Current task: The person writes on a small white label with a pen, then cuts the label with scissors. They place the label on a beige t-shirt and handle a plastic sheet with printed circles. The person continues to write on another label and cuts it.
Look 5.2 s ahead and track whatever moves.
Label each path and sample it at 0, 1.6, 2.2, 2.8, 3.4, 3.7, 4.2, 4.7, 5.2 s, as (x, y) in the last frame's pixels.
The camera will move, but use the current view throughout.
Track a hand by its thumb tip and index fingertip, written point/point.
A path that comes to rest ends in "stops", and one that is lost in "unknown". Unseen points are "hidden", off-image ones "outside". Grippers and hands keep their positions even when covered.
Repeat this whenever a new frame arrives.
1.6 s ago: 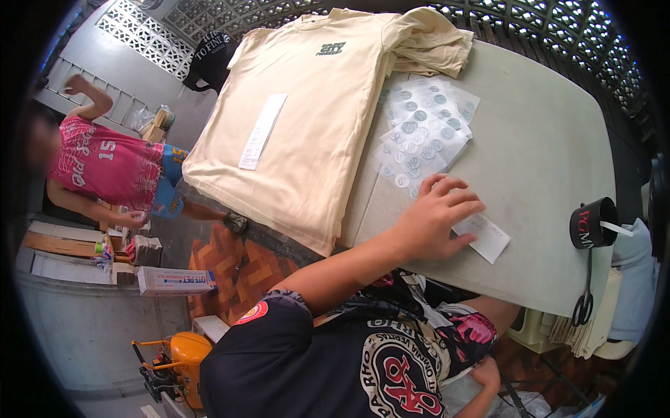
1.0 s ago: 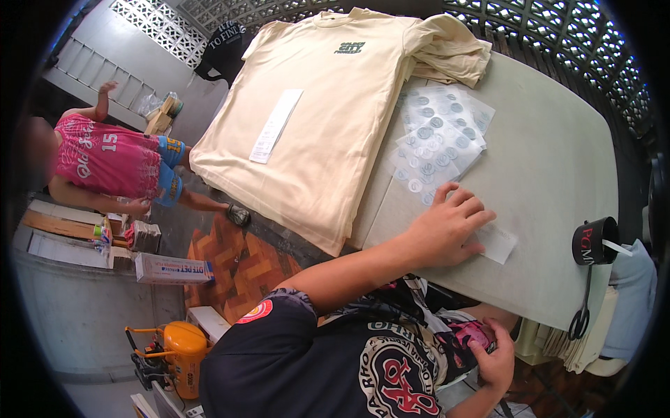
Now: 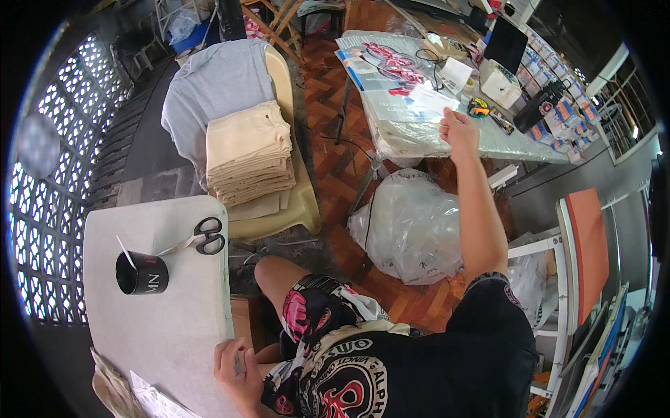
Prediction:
black-handled scissors: (191, 241) (199, 222) (229, 169) (188, 394) (191, 392) (193, 396) (192, 394) stops
left hand: (250, 352)/(241, 344) outside outside outside outside outside outside outside outside
right hand: (444, 111)/(451, 118) (230, 215)/(206, 207) (239, 180)/(228, 159) (215, 390)/(189, 367) (215, 389)/(191, 366) (217, 390)/(193, 370) (219, 387)/(195, 369) stops

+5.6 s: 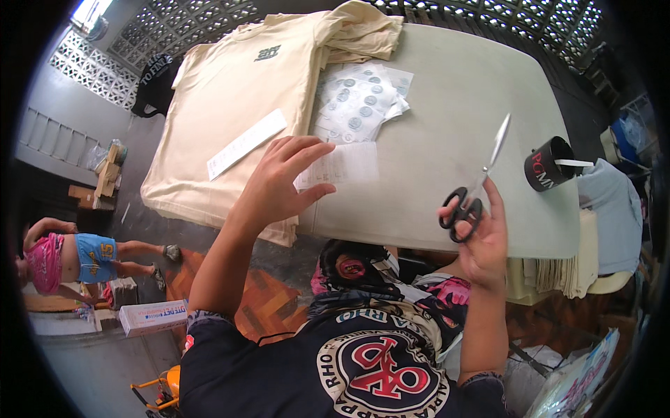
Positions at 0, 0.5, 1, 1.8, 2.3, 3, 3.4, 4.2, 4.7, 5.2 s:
black-handled scissors: (477, 186) (430, 164) (421, 165) (437, 164) (465, 197) (455, 284) (439, 270) (439, 263) (479, 246) (436, 280)
translucent size label strip: (337, 166) (360, 193) (358, 196) (374, 183) (399, 208) (431, 206) (438, 216) (434, 216) (436, 253) (442, 203)
translucent size label strip: hidden hidden hidden (316, 175) (352, 172) stops
left hand: (328, 189)/(332, 147) (347, 216)/(355, 172) (354, 216)/(363, 168) (309, 202)/(310, 146) (376, 228)/(403, 181) (435, 193)/(429, 201) (444, 203)/(435, 208) (444, 206)/(434, 209) (436, 258)/(424, 254) (440, 194)/(432, 198)
right hand: (462, 223)/(478, 177) (396, 201)/(415, 160) (388, 198)/(406, 162) (409, 187)/(429, 159) (438, 215)/(451, 185) (430, 318)/(445, 281) (417, 308)/(428, 274) (418, 291)/(429, 271) (442, 272)/(458, 248) (417, 310)/(426, 277)

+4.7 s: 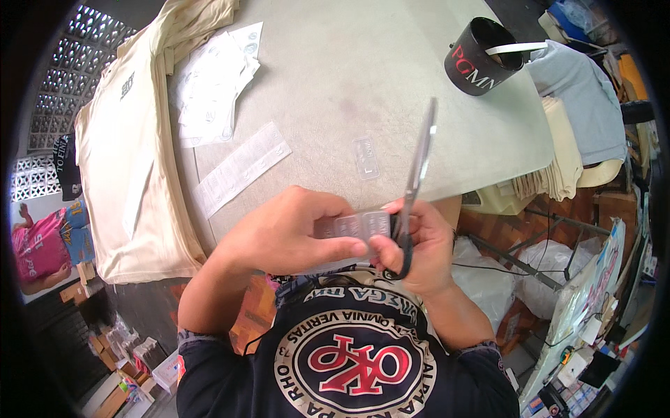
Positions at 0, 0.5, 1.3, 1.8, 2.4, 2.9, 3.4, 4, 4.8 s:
black-handled scissors: (411, 196) (374, 251) (373, 231) (382, 216) (365, 244) (367, 232) (366, 215) (394, 225) (365, 231)
translucent size label strip: (354, 228) (330, 169) (334, 176) (331, 195) (329, 169) (331, 179) (335, 177) (321, 160) (347, 175)
left hand: (351, 239)/(340, 233) (322, 159)/(315, 167) (329, 166)/(320, 173) (338, 195)/(326, 196) (321, 165)/(319, 169) (330, 174)/(327, 179) (337, 172)/(330, 177) (309, 163)/(309, 176) (337, 172)/(333, 180)
right hand: (371, 247)/(383, 208) (361, 296)/(363, 249) (357, 276)/(363, 241) (356, 256)/(367, 225) (353, 296)/(355, 249) (351, 284)/(357, 245) (350, 265)/(358, 233) (370, 278)/(375, 228) (350, 281)/(358, 246)

